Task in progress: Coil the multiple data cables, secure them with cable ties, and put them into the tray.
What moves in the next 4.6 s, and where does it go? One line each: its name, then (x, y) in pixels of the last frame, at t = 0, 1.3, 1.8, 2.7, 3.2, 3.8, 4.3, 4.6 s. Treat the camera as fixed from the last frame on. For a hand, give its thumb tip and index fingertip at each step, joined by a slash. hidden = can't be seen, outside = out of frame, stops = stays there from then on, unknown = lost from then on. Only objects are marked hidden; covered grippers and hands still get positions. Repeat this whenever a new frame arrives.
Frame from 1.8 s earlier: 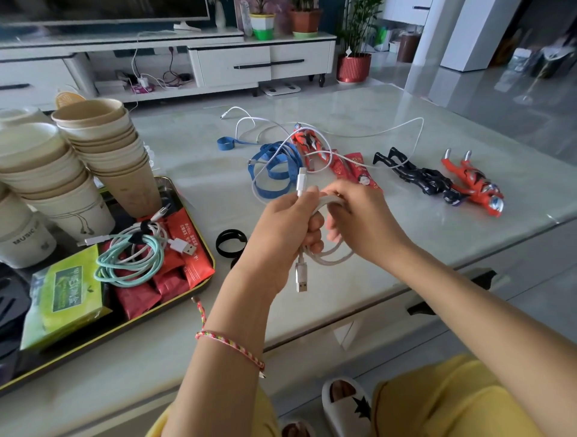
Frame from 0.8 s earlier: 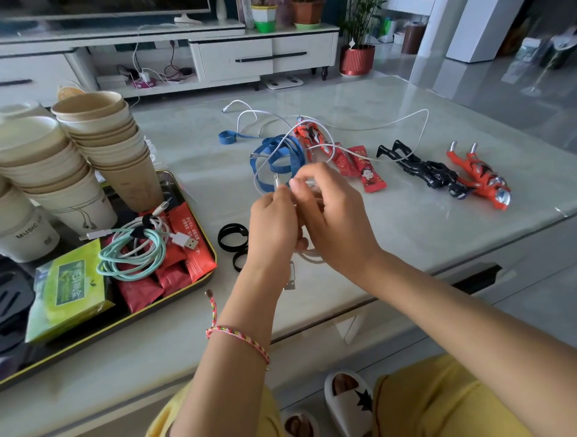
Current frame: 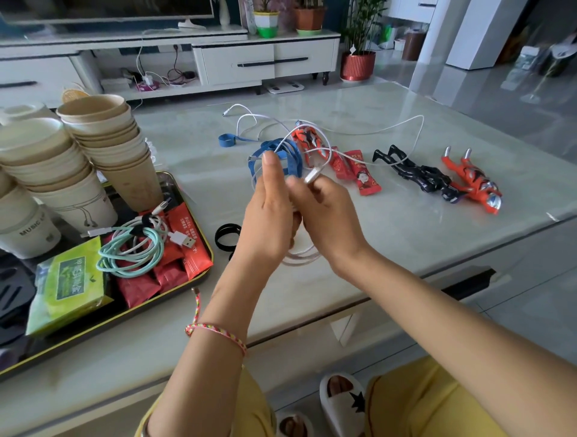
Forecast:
white data cable: (299, 248) (229, 207) (262, 225) (302, 242) (316, 254) (313, 257) (302, 243) (304, 246)
black cable tie: (234, 257) (234, 257) (292, 179) (305, 212) (310, 220) (311, 224) (296, 208) (307, 212)
left hand: (268, 150)/(305, 175) (197, 169)/(215, 197) (245, 183)/(253, 210) (292, 189)/(297, 227) (308, 199)/(296, 227) (310, 191)/(306, 221) (293, 190)/(294, 222) (294, 191)/(295, 219)
right hand: (289, 175)/(295, 206) (242, 257)/(237, 246) (300, 186)/(293, 180) (311, 208)/(301, 202) (316, 231)/(301, 202) (302, 220)/(303, 216) (308, 242)/(292, 208) (302, 220)/(303, 213)

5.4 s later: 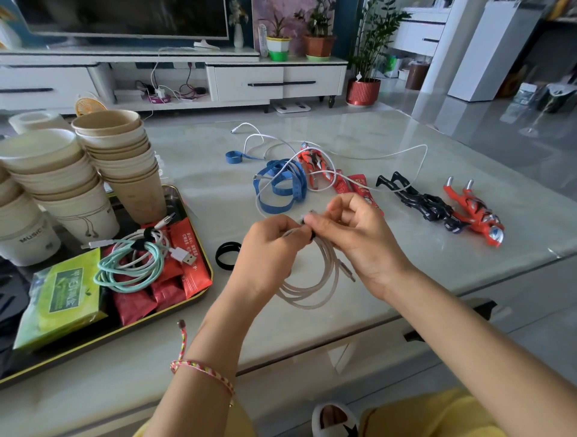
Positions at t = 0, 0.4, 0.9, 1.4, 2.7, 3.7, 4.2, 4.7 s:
white data cable: (309, 270) (311, 268) (308, 271) (272, 266) (126, 256) stops
pale lilac data cable: (294, 159) (294, 159) (294, 159) (294, 159) (289, 160) (313, 184) (286, 210) (323, 206)
black cable tie: (310, 232) (312, 240) (307, 238) (277, 218) (150, 233) stops
left hand: (308, 225)/(309, 240) (311, 220)/(304, 240) (300, 222)/(309, 249) (253, 205)/(263, 232) (250, 212)/(263, 200) (292, 192)/(294, 200) (252, 171)/(270, 168) (315, 201)/(329, 229)
right hand: (305, 218)/(320, 211) (313, 226)/(297, 223) (301, 245)/(291, 225) (266, 228)/(270, 219) (309, 217)/(297, 198) (331, 188)/(328, 194) (311, 221)/(314, 232) (300, 214)/(325, 225)

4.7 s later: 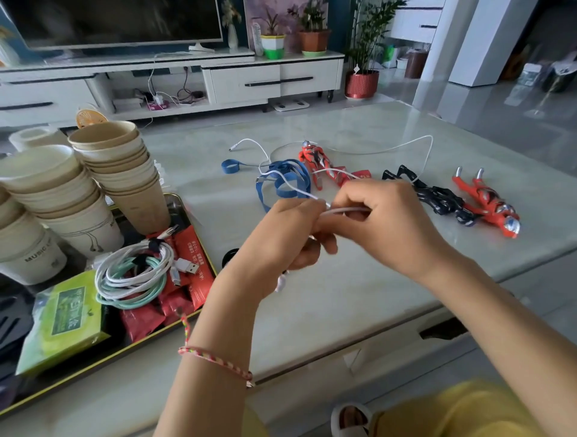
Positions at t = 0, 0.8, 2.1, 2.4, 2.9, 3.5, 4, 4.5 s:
pale lilac data cable: (329, 209) (254, 170) (298, 199) (268, 189) (270, 199) (313, 249) (281, 213) (254, 211)
left hand: (320, 203)/(336, 232) (214, 164)/(211, 177) (286, 178)/(284, 220) (220, 156)/(215, 190) (230, 153)/(252, 176) (304, 187)/(327, 244) (240, 174)/(237, 200) (206, 168)/(228, 180)
right hand: (306, 219)/(332, 228) (326, 196)/(320, 206) (323, 181)/(308, 175) (325, 175)/(315, 184) (308, 242)/(317, 244) (318, 197)/(326, 197) (318, 211)/(321, 211) (284, 250)/(289, 245)

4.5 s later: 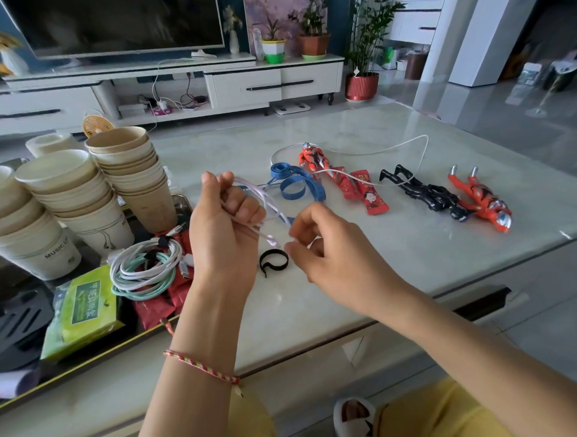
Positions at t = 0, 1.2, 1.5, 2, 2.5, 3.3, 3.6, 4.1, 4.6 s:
pale lilac data cable: (257, 207) (302, 267) (302, 290) (311, 248) (324, 219) (302, 249) (302, 260) (284, 241) (265, 244)
left hand: (212, 168)/(233, 179) (292, 182)/(328, 249) (278, 181)/(313, 246) (287, 193)/(318, 222) (307, 205)/(331, 229) (279, 202)/(299, 234) (286, 212)/(300, 238) (266, 206)/(288, 229) (246, 192)/(264, 216)
right hand: (285, 243)/(289, 237) (282, 249)/(276, 227) (279, 240)/(279, 248) (309, 190)/(320, 204) (345, 173)/(336, 189) (322, 215)/(308, 181) (296, 217)/(288, 241) (290, 200)/(280, 207) (269, 199)/(269, 221)

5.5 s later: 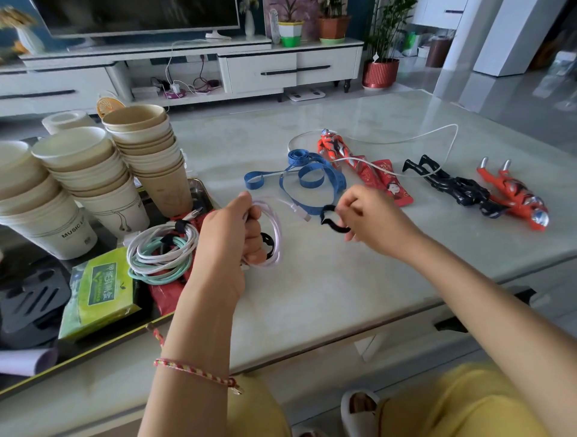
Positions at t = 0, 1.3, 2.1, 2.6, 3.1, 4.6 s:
pale lilac data cable: (266, 232) (303, 247) (335, 266) (343, 257) (348, 255) (325, 271)
black cable tie: (334, 219) (317, 238) (329, 268) (329, 258) (347, 232) (324, 244)
left hand: (252, 196)/(258, 214) (299, 194)/(296, 237) (334, 206)/(325, 251) (334, 193)/(323, 243) (347, 195)/(323, 242) (308, 218)/(320, 243)
right hand: (339, 204)/(340, 212) (317, 246)/(321, 239) (323, 255)/(319, 248) (361, 250)/(325, 249) (337, 222)/(334, 228) (330, 235)/(312, 230)

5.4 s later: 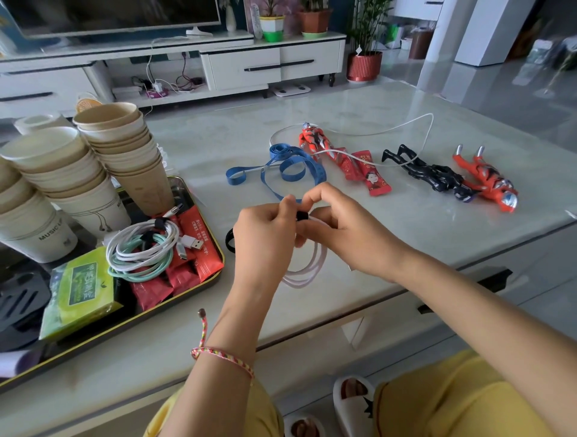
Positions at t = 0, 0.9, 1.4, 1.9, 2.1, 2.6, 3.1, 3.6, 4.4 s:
pale lilac data cable: (307, 254) (321, 241) (303, 249) (295, 243) (270, 235) (130, 213) (117, 237) (106, 256) (106, 256)
black cable tie: (302, 216) (310, 203) (292, 208) (283, 209) (254, 201) (135, 176) (121, 200) (107, 224) hidden
left hand: (290, 192)/(301, 228) (299, 178)/(314, 219) (279, 196)/(288, 221) (273, 191)/(275, 214) (247, 191)/(249, 204) (18, 196)/(36, 183) (55, 238)/(58, 213) (194, 200)/(205, 178) (298, 205)/(278, 190)
right hand: (291, 224)/(297, 215) (303, 192)/(301, 200) (297, 203)/(288, 201) (280, 217)/(277, 202) (259, 210)/(254, 194) (142, 185)/(143, 171) (95, 227)/(100, 227) (285, 203)/(283, 186) (339, 188)/(330, 184)

